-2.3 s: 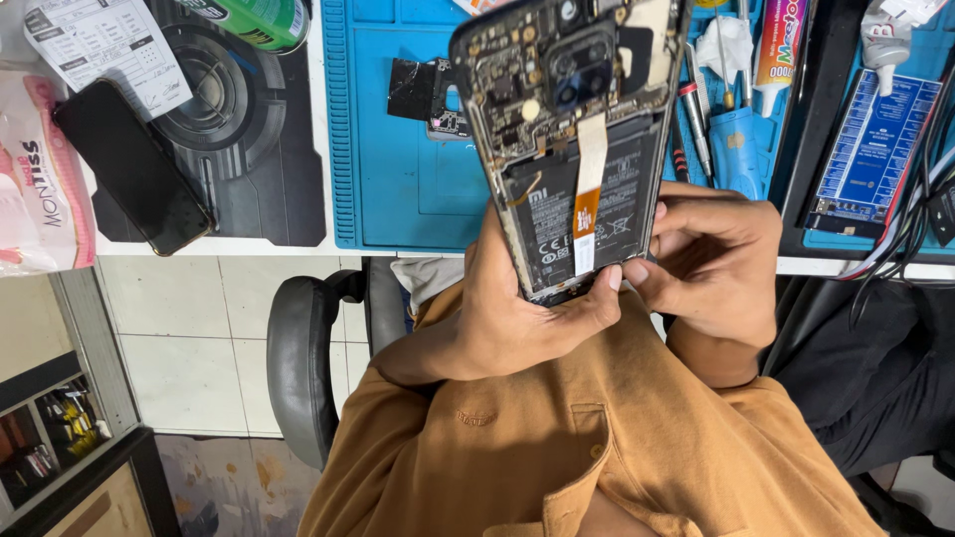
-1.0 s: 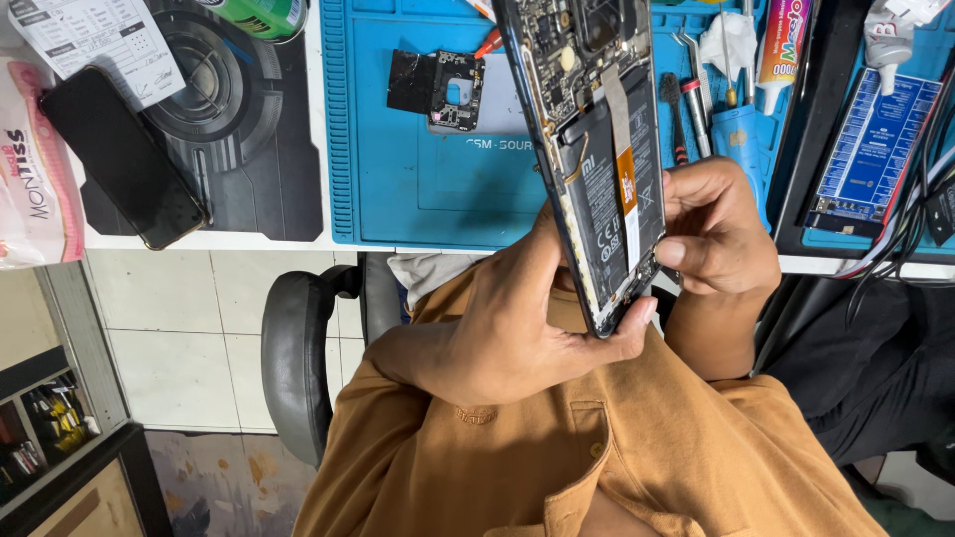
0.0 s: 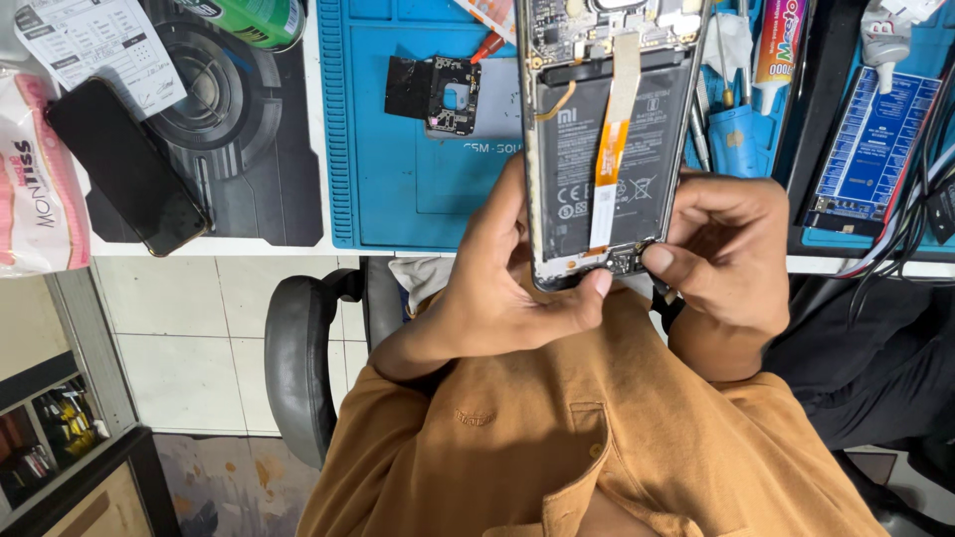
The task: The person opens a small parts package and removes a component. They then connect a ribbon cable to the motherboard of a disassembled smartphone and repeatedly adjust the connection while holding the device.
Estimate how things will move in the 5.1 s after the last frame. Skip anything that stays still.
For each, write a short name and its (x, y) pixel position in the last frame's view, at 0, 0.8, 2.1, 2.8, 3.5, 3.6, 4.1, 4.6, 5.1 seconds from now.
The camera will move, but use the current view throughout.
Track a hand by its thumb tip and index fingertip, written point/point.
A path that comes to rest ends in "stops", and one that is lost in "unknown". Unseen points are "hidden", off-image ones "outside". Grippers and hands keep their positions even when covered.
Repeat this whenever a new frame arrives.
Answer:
disassembled smartphone: (609, 112) (596, 109) (602, 117) (591, 114) (593, 111) (589, 108) (576, 105) (567, 95) (589, 104)
black ribbon flex cable: hidden hidden hidden hidden hidden hidden hidden (661, 249) (669, 133)
left hand: (609, 284)/(571, 156) (604, 276)/(567, 158) (597, 272)/(564, 154) (605, 272)/(562, 151) (591, 262)/(562, 159) (587, 255)/(558, 154) (590, 258)/(546, 141) (573, 209)/(554, 116) (571, 175)/(588, 119)
right hand: (651, 246)/(641, 213) (645, 243)/(646, 229) (658, 254)/(659, 238) (643, 258)/(648, 237) (639, 252)/(644, 231) (638, 250)/(644, 221) (647, 249)/(641, 214) (668, 225)/(650, 186) (611, 213)/(656, 163)

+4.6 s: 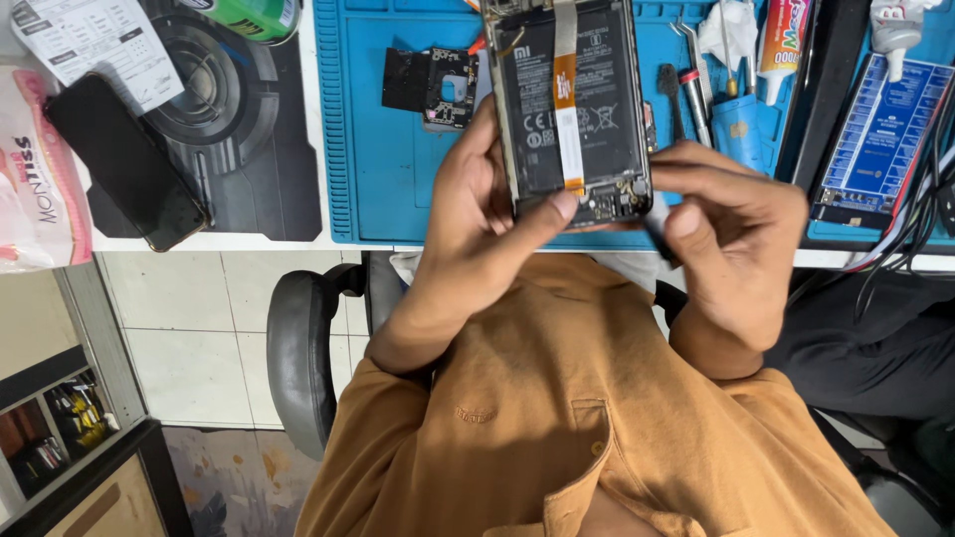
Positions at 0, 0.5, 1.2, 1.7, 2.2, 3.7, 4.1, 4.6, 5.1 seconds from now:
disassembled smartphone: (564, 82) (587, 91) (580, 113) (586, 108) (511, 168) (571, 89) (582, 94) (577, 88) (594, 80)
black ribbon flex cable: (661, 239) (669, 119) (642, 118) (667, 105) (568, 172) hidden hidden hidden hidden
left hand: (571, 199)/(552, 104) (569, 164)/(587, 107) (548, 140)/(590, 132) (517, 149)/(576, 134) (538, 217)/(510, 198) (560, 257)/(537, 218) (556, 238)/(539, 218) (530, 218)/(523, 203) (535, 200)/(525, 186)
right hand: (668, 214)/(650, 175) (610, 203)/(655, 151) (618, 177)/(641, 144) (627, 154)/(660, 134) (551, 200)/(565, 188) (615, 188)/(608, 156) (613, 197)/(620, 156) (595, 196)/(610, 159) (594, 192)/(606, 159)

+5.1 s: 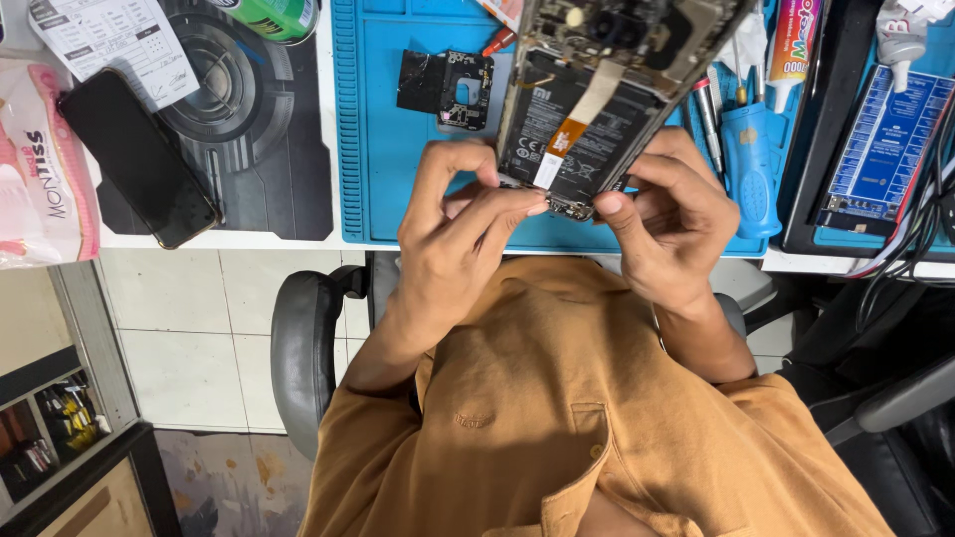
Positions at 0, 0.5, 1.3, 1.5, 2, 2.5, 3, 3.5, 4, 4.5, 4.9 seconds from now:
disassembled smartphone: (604, 82) (625, 125) (656, 78) (660, 78) (628, 73) (582, 79) (565, 117) (576, 116) (649, 59) (633, 57) (624, 55)
black ribbon flex cable: hidden (625, 197) (641, 191) (643, 188) (647, 178) hidden hidden hidden (681, 173) (668, 141) (658, 116)
left hand: (544, 200)/(536, 186) (538, 188)/(517, 163) (549, 192)/(533, 125) (554, 191)/(534, 124) (562, 195)/(536, 121) (592, 220)/(589, 189) (573, 223)/(554, 187) (587, 223)/(564, 178) (564, 218)/(550, 178) (569, 217)/(557, 189) (558, 217)/(540, 178)
right hand: (603, 193)/(615, 161) (592, 204)/(626, 159) (588, 187)/(643, 140) (589, 184)/(646, 137) (594, 185)/(650, 119) (618, 175)/(615, 103) (647, 149)/(591, 133) (661, 151)/(605, 134) (652, 183)/(685, 108) (655, 178)/(674, 105) (654, 173)/(664, 106)

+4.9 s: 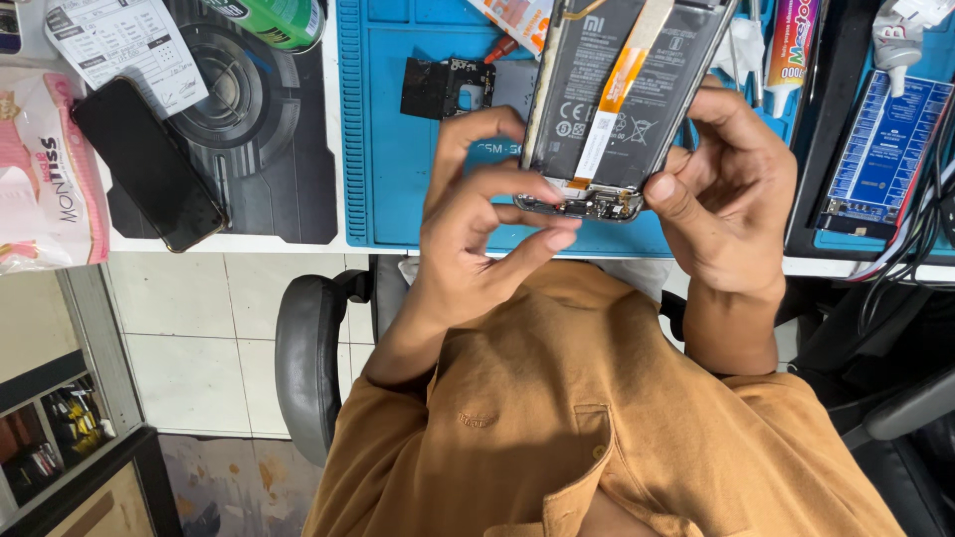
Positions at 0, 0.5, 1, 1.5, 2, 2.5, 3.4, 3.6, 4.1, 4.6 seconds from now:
disassembled smartphone: (624, 63) (582, 71) (506, 79) (514, 87) (541, 90) (534, 90) (530, 85) (524, 84) (507, 88) (500, 94)
black ribbon flex cable: (657, 122) (646, 94) (610, 150) (640, 109) stops
left hand: (561, 220)/(544, 182) (491, 129)/(548, 64) (512, 198)/(513, 39) (519, 185)/(488, 58) (542, 198)/(520, 63) (560, 197)/(500, 97) (593, 170)/(509, 63) (593, 170)/(508, 65) (597, 170)/(542, 81) (595, 170)/(547, 95)
right hand: (654, 177)/(664, 111) (609, 150)/(634, 82) (562, 199)/(595, 163) (616, 155)/(627, 138) (579, 183)/(593, 156) (607, 169)/(609, 151) (603, 200)/(614, 173) (603, 195)/(617, 171) (616, 179)/(636, 166) (607, 201)/(616, 193)

